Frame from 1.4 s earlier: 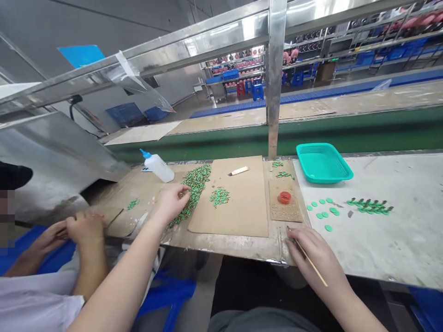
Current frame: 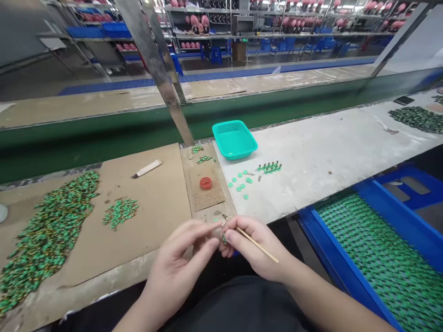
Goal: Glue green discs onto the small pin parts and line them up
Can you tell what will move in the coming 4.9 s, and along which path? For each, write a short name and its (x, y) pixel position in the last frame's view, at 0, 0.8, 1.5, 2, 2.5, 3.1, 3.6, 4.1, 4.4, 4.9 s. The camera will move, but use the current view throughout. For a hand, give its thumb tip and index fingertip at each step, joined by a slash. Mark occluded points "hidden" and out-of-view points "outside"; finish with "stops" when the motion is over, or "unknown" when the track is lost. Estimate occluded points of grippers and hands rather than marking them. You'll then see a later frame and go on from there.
wooden glue applicator stick: (252, 241) (246, 247) (244, 209) (248, 201) (243, 201) (256, 205) (233, 203) (220, 197) (232, 198) (233, 208)
green and gold pin part: (224, 237) (206, 238) (213, 219) (215, 219) (216, 220) stops
left hand: (215, 239)/(223, 229) (204, 237)/(205, 237) (211, 220)/(214, 220) (211, 221)/(214, 220) (215, 223)/(218, 221) stops
right hand: (222, 232)/(223, 243) (235, 233)/(221, 219) (249, 203)/(229, 183) (246, 204)/(232, 201) (243, 206)/(238, 198) (238, 214)/(240, 218) (221, 215)/(221, 222) (215, 214)/(213, 218) (219, 213)/(222, 222) (220, 217)/(218, 222)

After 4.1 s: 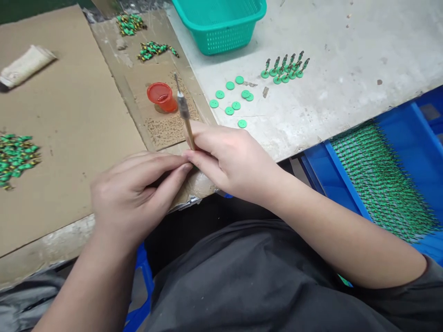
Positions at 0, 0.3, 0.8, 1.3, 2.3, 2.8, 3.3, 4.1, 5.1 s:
wooden glue applicator stick: (186, 118) (212, 121) (216, 139) (239, 126) (245, 137) (251, 131) (240, 149) (214, 151) (287, 146)
green and gold pin part: (192, 164) (192, 165) (193, 165) (194, 165) (162, 182) (199, 165) hidden hidden (214, 164)
small green disc: (195, 165) (195, 165) (197, 165) (199, 165) (175, 195) (205, 166) (209, 164) hidden (223, 176)
left hand: (186, 166)/(190, 167) (187, 164)/(193, 163) (186, 166)/(193, 164) (189, 166)/(194, 166) (121, 167)/(148, 177) (196, 170)/(203, 157) (200, 168)/(204, 168) (199, 168)/(198, 177) (220, 144)/(211, 162)
right hand: (181, 151)/(181, 159) (188, 148)/(198, 164) (190, 155)/(189, 165) (201, 145)/(214, 161) (215, 145)/(223, 165) (221, 145)/(231, 157) (211, 161)/(218, 174) (196, 161)/(201, 173) (260, 153)/(257, 163)

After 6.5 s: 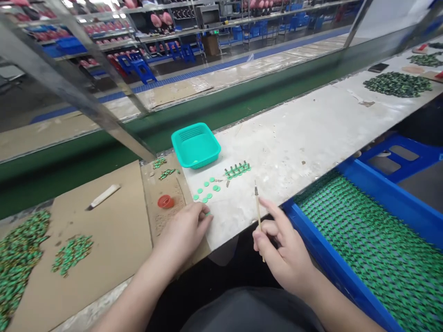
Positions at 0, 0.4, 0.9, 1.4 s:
wooden glue applicator stick: (259, 221) (232, 247) (208, 232) (214, 217)
small green disc: hidden (163, 236) (164, 246) (173, 244)
left hand: (210, 216)/(207, 220) (170, 246)/(170, 258) (158, 247)/(164, 249) (172, 248)/(168, 251)
right hand: (258, 233)/(254, 202) (222, 244)/(211, 246) (201, 234)/(190, 237) (199, 220)/(204, 227)

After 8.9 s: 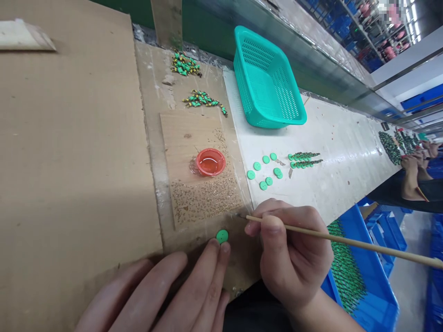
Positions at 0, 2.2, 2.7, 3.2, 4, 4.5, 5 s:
wooden glue applicator stick: (339, 240) (332, 263) (331, 267) (335, 234) (347, 279) (345, 290) (343, 304)
right hand: (261, 223)/(263, 232) (250, 240)/(251, 261) (244, 243)/(247, 262) (280, 230)/(279, 251) (337, 283)/(310, 275) unknown

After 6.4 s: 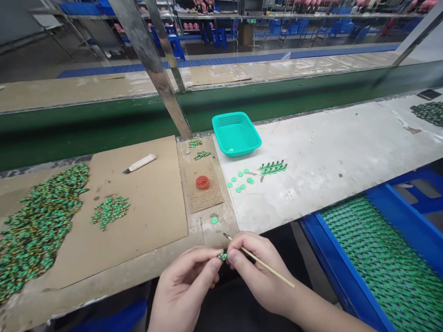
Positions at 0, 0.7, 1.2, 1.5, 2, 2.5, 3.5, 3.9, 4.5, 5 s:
wooden glue applicator stick: (258, 260) (232, 232) (254, 213) (251, 208) (257, 201) (255, 214) (243, 201) (233, 198) (244, 205) (240, 208)
small green disc: (215, 219) (222, 222) (223, 221) (223, 221) (223, 221) (223, 221) (225, 221) (225, 222) (224, 223) (223, 226)
green and gold pin part: (223, 256) (182, 236) (218, 220) (220, 220) (222, 221) (223, 222) (224, 223) (223, 224) (222, 226) hidden
left hand: (222, 258)/(223, 256) (179, 236)/(176, 236) (215, 220)/(216, 219) (217, 219)/(219, 217) (220, 219)/(222, 220) (221, 223)/(224, 223) (221, 222)/(224, 219) (221, 221)/(223, 219) (221, 222)/(222, 223) (221, 224)/(220, 226)
right hand: (228, 253)/(229, 267) (217, 223)/(211, 224) (251, 213)/(248, 209) (244, 216)/(241, 213) (244, 218)/(244, 223) (243, 223)/(245, 227) (226, 216)/(232, 227) (222, 214)/(224, 219) (226, 220)/(233, 232) (223, 222)/(223, 229)

